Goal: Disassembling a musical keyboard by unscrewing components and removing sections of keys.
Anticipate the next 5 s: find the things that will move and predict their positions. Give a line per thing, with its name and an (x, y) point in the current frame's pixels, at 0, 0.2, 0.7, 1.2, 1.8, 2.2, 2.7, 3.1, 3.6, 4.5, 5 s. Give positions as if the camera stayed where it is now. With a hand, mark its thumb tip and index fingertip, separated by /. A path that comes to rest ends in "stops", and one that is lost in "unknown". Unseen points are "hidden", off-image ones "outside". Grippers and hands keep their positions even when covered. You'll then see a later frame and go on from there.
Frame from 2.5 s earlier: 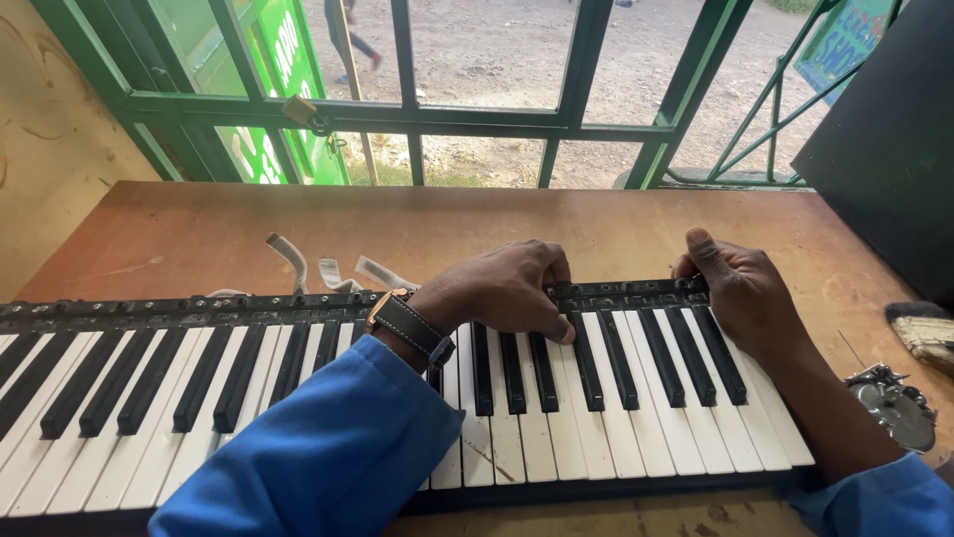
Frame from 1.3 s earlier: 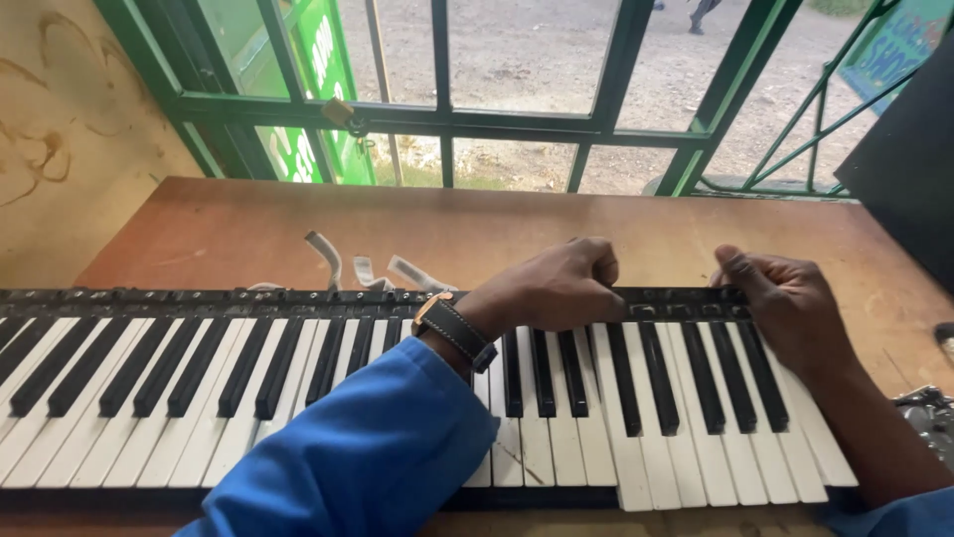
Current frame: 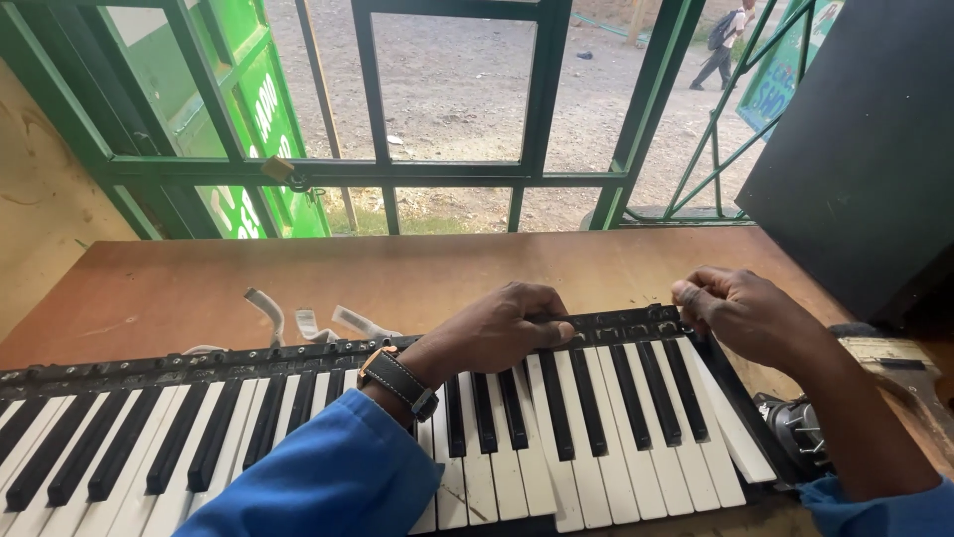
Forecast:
left hand: (574, 328)/(561, 339) (575, 328)/(564, 341) (573, 329)/(562, 334) (574, 328)/(560, 334) (575, 331)/(565, 335) (571, 327)/(564, 332) (568, 329)/(558, 334) (568, 329)/(557, 334) (565, 326)/(558, 333) (563, 325)/(575, 323) (562, 324)/(572, 321)
right hand: (678, 282)/(682, 325) (674, 301)/(662, 312) (670, 296)/(660, 314) (655, 299)/(660, 317) (674, 312)/(671, 311) (663, 314)/(664, 323) (657, 314)/(665, 322) (658, 312)/(668, 323) (668, 333)/(676, 317) (682, 347)/(672, 324) (661, 308)/(653, 312)

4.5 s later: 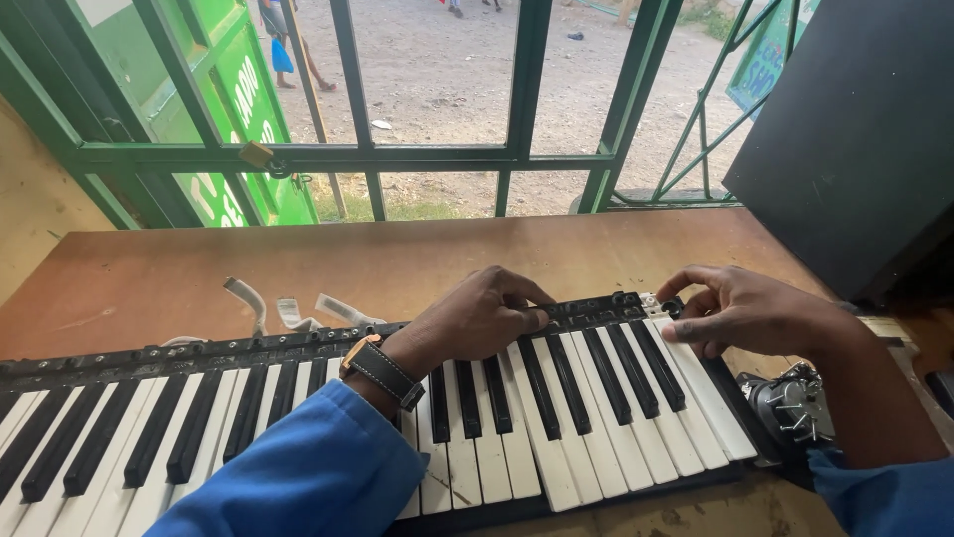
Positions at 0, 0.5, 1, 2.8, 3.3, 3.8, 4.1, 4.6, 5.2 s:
single white piano key: (705, 389) (706, 387) (709, 390) hidden hidden (724, 366) (724, 379) (720, 390) (713, 390)
left hand: (547, 313)/(559, 311) (545, 312)/(557, 309) (548, 314)/(562, 304) (540, 307)/(552, 318) (540, 303)/(555, 304) (549, 308)/(551, 314) (551, 311)/(550, 318) (548, 307)/(547, 322) (545, 309)/(532, 321)
right hand: (666, 332)/(657, 310) (646, 294)/(638, 298) (645, 302)/(642, 303) unknown

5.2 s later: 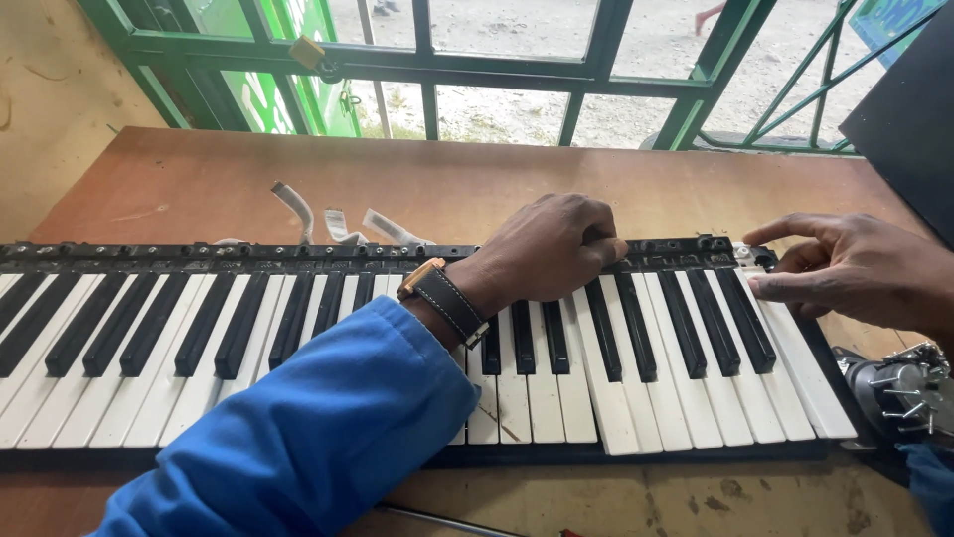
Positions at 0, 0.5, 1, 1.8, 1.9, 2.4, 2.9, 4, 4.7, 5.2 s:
one-octave section of black and white keys: (683, 343) (686, 348) (690, 348) (673, 343) (670, 347) (658, 350) (654, 346) (663, 343) (664, 344) (673, 349)
single white piano key: (799, 354) (802, 355) (802, 356) (786, 349) (789, 352) (777, 353) (785, 355) (795, 357) (783, 353) (793, 357)
left hand: (623, 243)/(605, 256) (626, 245)/(605, 259) (629, 247)/(604, 262) (627, 241)/(618, 251) (628, 240)/(619, 252) (634, 243)/(617, 255) (627, 238)/(617, 250) (636, 240)/(622, 247) stops
right hand: (750, 283)/(743, 249) (749, 284)/(752, 252) (750, 289)/(750, 254) (765, 240)/(726, 245) (758, 243)/(727, 245) (753, 243)/(735, 246) (767, 291)/(768, 269) (791, 295)/(776, 274) (795, 282)/(762, 270) (776, 274)/(763, 291)

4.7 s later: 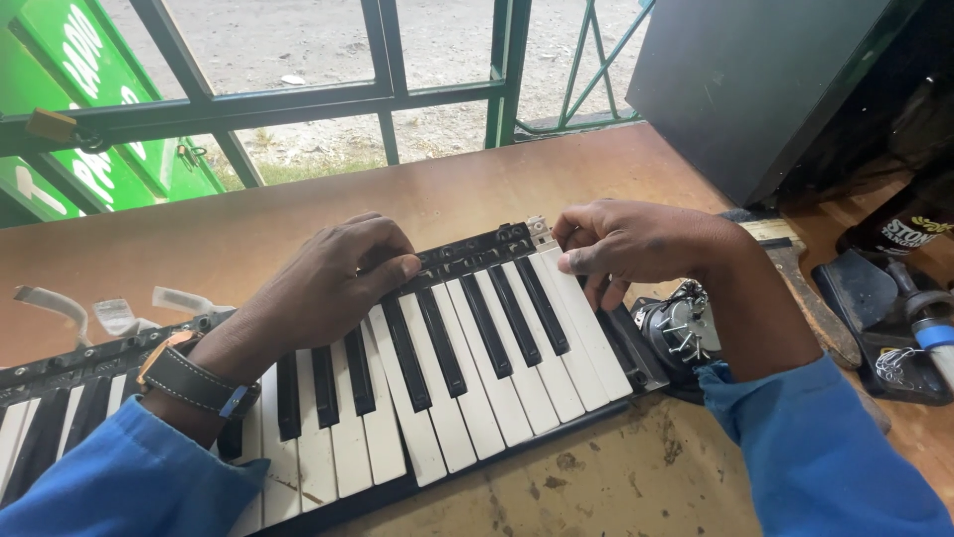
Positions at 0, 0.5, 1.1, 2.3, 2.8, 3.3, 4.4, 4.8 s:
one-octave section of black and white keys: (474, 348) (480, 351) (476, 353) (476, 352) (462, 360) (478, 362) (467, 198) (417, 160)
single white piano key: (584, 322) (590, 325) (601, 291) (611, 288) (618, 288) (631, 278) (616, 194) (600, 211)
left hand: (415, 257)/(417, 262) (418, 260)/(420, 264) (421, 268)/(419, 273) (409, 262)/(417, 261) (408, 263)/(419, 262) (418, 262)/(421, 258) (375, 221)/(425, 239) (367, 210)/(411, 213)
right hand: (572, 258)/(556, 251) (556, 254)/(560, 269) (560, 250)/(564, 232) (524, 251)/(543, 272) (534, 245)/(542, 258) (537, 238)/(550, 242) (620, 82)/(609, 161) (541, 143)/(556, 131)

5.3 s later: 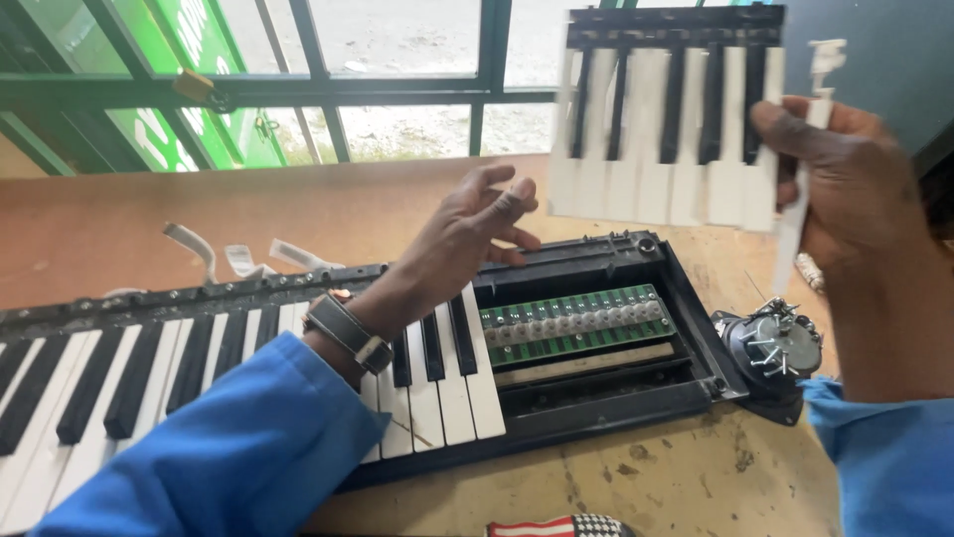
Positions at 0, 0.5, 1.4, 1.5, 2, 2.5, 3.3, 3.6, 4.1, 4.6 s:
one-octave section of black and white keys: (668, 119) (726, 155) (682, 199) stops
single white piano key: (802, 179) (847, 186) (771, 211) (773, 216) (781, 215) (776, 213) (765, 209) stops
left hand: (522, 191)/(520, 170) (537, 213)/(535, 197) (548, 232)/(540, 213) (549, 234)/(541, 215) (554, 241)/(545, 214) (554, 258)/(542, 215) (532, 211)/(529, 194) (514, 179)/(519, 179) (441, 150)/(424, 129) (403, 248)/(399, 258)
right hand: (763, 118)/(766, 113) (790, 139)/(794, 147) (757, 193)/(746, 187) (759, 195)/(745, 188) (763, 196)/(749, 190) (695, 239)/(686, 243) (654, 308)/(648, 303) (609, 270)/(612, 263) (448, 244)/(448, 238) (429, 250)/(442, 242)

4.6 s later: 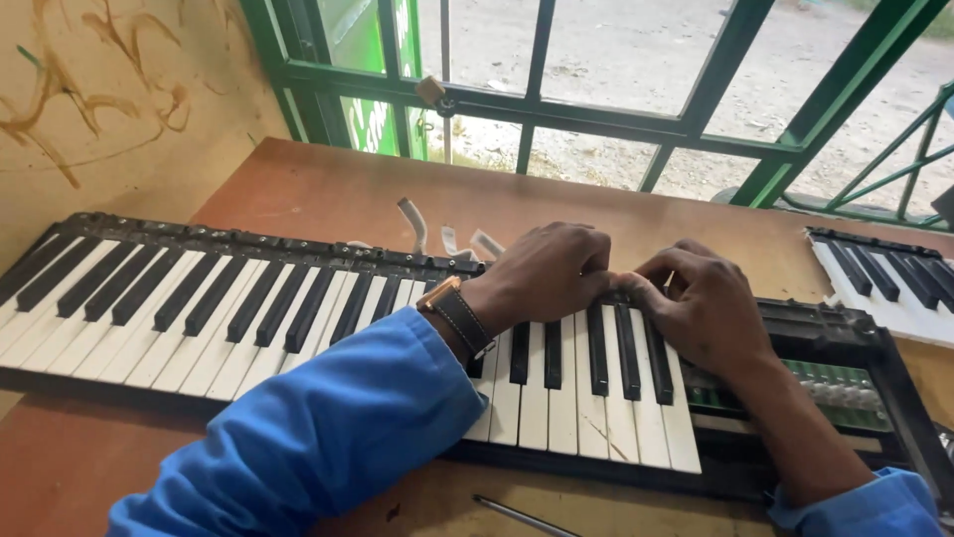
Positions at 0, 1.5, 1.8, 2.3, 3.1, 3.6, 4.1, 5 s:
screwdriver with stars-and-stripes handle: (529, 519) (529, 519) hidden hidden outside (684, 180) (573, 112) (584, 128)
left hand: (605, 273)/(596, 281) (569, 211)/(576, 210) (541, 241)/(555, 250) (564, 288)/(558, 274) (549, 218)/(552, 255) (537, 189)/(555, 230) (557, 229)/(558, 237) (555, 226)/(555, 248)
right hand: (624, 280)/(634, 275) (654, 249)/(663, 288) (653, 253)/(662, 290) (638, 276)/(648, 282) outside (669, 137)/(725, 108) (598, 20)/(604, 19) (640, 4)/(548, 56)

